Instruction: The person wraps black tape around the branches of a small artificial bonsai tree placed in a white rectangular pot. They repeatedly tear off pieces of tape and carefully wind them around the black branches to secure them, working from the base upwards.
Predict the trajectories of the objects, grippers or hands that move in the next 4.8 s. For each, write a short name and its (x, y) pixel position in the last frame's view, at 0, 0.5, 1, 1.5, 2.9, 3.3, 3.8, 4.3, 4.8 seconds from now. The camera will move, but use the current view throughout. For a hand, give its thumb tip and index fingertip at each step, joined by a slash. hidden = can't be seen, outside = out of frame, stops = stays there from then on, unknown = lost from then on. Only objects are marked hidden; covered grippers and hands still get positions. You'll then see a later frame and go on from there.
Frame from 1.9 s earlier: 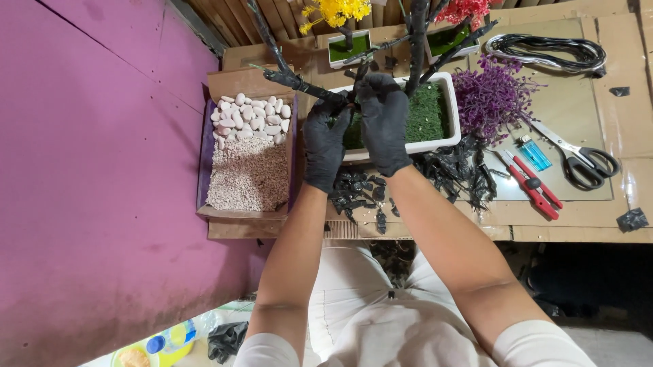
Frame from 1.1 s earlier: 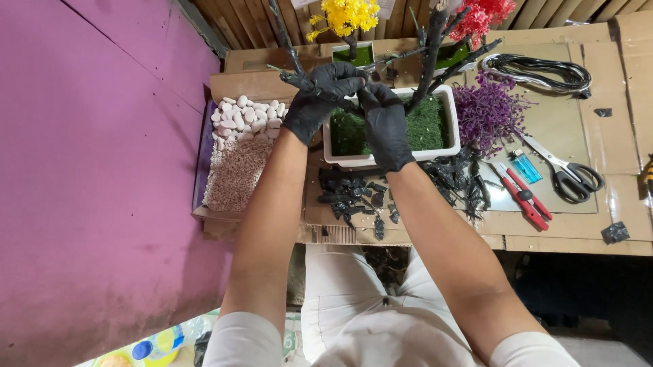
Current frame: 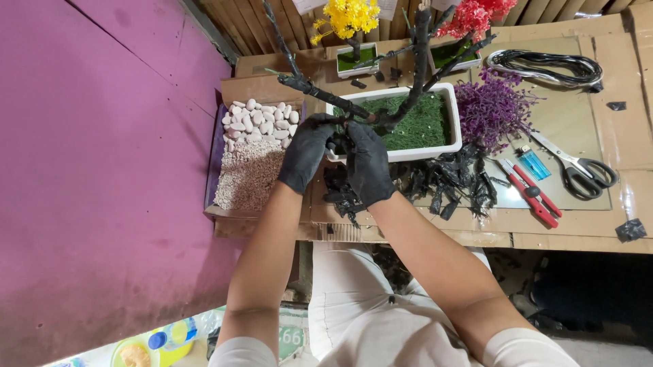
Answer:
blue lighter: (533, 164) (533, 164) (533, 164) (532, 160) (381, 124) (379, 124) (371, 127) (356, 144) (366, 143)
left hand: (332, 124)/(341, 124) (360, 116)/(356, 109) (363, 114)/(351, 103) (359, 116)/(353, 105) (359, 111)/(322, 93) (360, 113)/(323, 95) (359, 112)/(322, 95) (358, 110)/(322, 93) (363, 108)/(322, 90)
right hand: (346, 124)/(347, 123) (362, 117)/(360, 122) (481, 159)/(483, 150) (524, 166)/(529, 169) (376, 125)/(387, 126) (374, 127)/(386, 129) (363, 132)/(376, 129) (362, 116)/(365, 128) (364, 103)/(361, 125)

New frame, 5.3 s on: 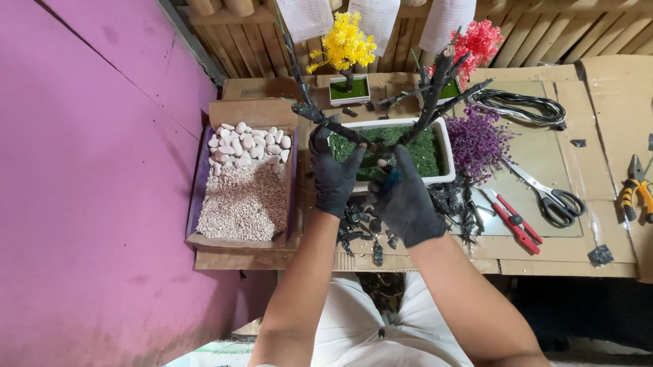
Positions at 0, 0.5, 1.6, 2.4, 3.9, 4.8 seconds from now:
blue lighter: (390, 177) hidden (513, 187) (510, 196) stops
long black tape strip: hidden hidden hidden (374, 220) (396, 234) (399, 210)
left hand: (370, 138)/(331, 119) (340, 169)/(331, 161) (350, 249)/(351, 237) (349, 260)/(334, 243) (397, 233)/(393, 225) (303, 208)/(307, 203)
right hand: (397, 145)/(379, 167) (425, 242)/(417, 255) (508, 194)/(517, 186) (381, 225)/(383, 219) (396, 241)/(401, 233) (503, 208)/(510, 211)

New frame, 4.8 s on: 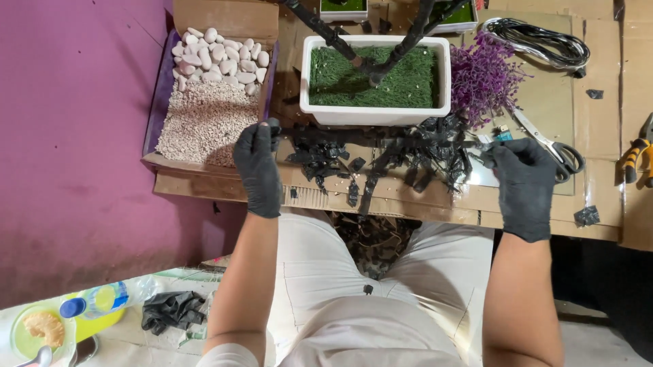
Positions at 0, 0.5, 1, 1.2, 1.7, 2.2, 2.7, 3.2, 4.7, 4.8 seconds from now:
long black tape strip: (377, 139) (369, 158) (363, 153) (366, 149) (370, 148) (382, 146) (394, 152) (448, 139) (362, 94) (357, 81)
left hand: (266, 126)/(273, 122) (207, 131)/(215, 125) (186, 131)/(194, 125) (193, 128)/(197, 125) (350, 154)/(351, 140) (372, 154)/(374, 141) (386, 153)/(383, 129) (403, 120)/(397, 115) (345, 86)/(346, 77) (339, 76)/(339, 66)
right hand: (495, 148)/(503, 150) (529, 170)/(531, 173) (541, 166)/(540, 167) (543, 161)/(543, 162) (389, 158)/(389, 143) (386, 151)/(389, 146) (403, 154)/(399, 147) (503, 116)/(506, 111) (380, 99)/(386, 86) (374, 86)/(382, 73)

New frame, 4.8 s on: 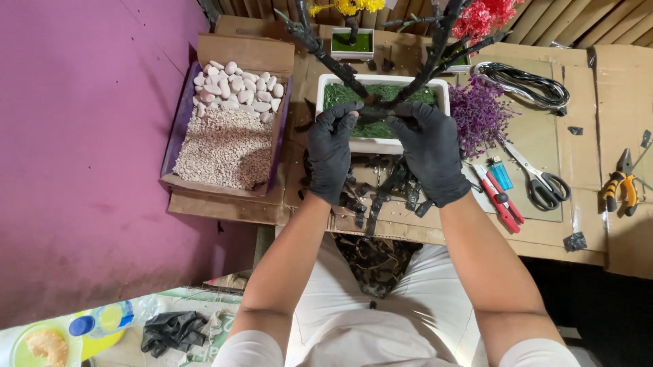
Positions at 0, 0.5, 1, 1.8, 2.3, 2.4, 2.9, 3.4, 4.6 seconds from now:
long black tape strip: (373, 112) (370, 100) (371, 101) (367, 91) (369, 92) (369, 93) (372, 101) (370, 93) (381, 116)
left hand: (358, 108)/(358, 99) (352, 98)/(352, 95) (360, 92)/(358, 87) (356, 91)/(360, 74) (353, 93)/(360, 83) (352, 94)/(359, 84) (352, 99)/(358, 90) (351, 100)/(356, 90) (357, 98)/(361, 88)
right hand: (389, 118)/(395, 107) (386, 106)/(391, 101) (389, 94)/(391, 92) (381, 85)/(387, 87) (378, 90)/(388, 84) (376, 97)/(388, 82) (365, 151)/(378, 107) (366, 124)/(384, 72) (346, 143)/(369, 113)

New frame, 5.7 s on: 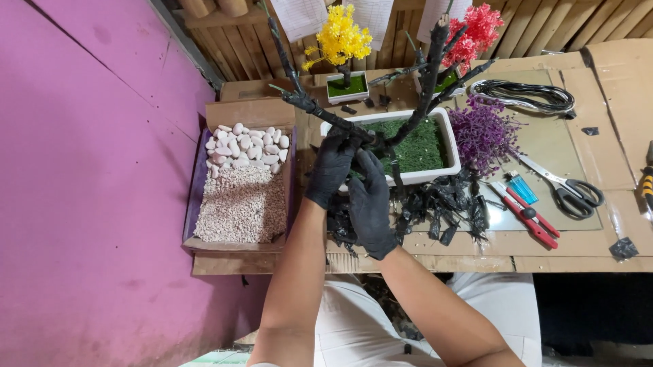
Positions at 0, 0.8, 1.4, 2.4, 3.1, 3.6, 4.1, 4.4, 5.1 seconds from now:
long black tape strip: (386, 151) (379, 152) (369, 145) (368, 147) (367, 150) (367, 148) (358, 154) (351, 155) (361, 148)
left hand: (362, 136)/(356, 127) (356, 134)/(353, 124) (344, 133)/(347, 126) (353, 136)/(351, 127) (340, 132)/(344, 124) (344, 131)/(348, 124) (353, 133)/(350, 123) (353, 136)/(355, 129) (337, 133)/(339, 125)
right hand: (354, 176)/(362, 150) (357, 146)/(364, 145) (362, 153)/(366, 153) (353, 153)/(355, 153) (355, 157)/(356, 159) (360, 173)/(365, 166) (350, 174)/(352, 162) (339, 275)/(337, 265) (345, 156)/(349, 156)

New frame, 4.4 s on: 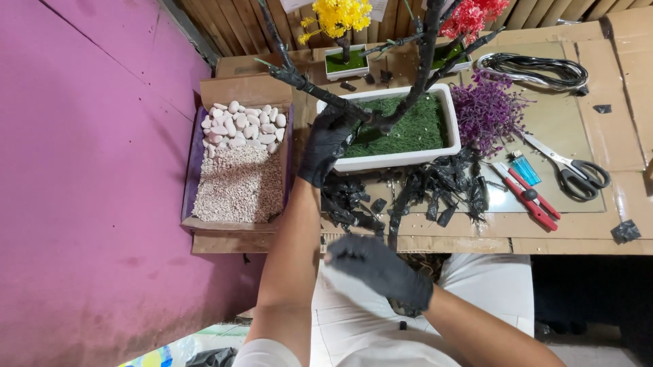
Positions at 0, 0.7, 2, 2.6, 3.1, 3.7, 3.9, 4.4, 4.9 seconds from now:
long black tape strip: (352, 138) (362, 130) (365, 157) (369, 156) (381, 151) (405, 110) (391, 132) (367, 134) (358, 127)
left hand: (355, 117)/(356, 110) (338, 113)/(341, 105) (341, 113)/(344, 103) (342, 115)/(346, 104) (342, 115)/(346, 102) (342, 120)/(345, 106) (344, 120)/(347, 106) (349, 123)/(354, 111) (343, 118)/(348, 111)
right hand: (337, 261)/(335, 251) (346, 139)/(350, 139) (374, 182)/(373, 166) (374, 196)/(377, 182) (394, 178)/(399, 165) (432, 95)/(438, 94) (415, 159)/(416, 148) (375, 145)/(371, 131) (362, 130)/(361, 133)

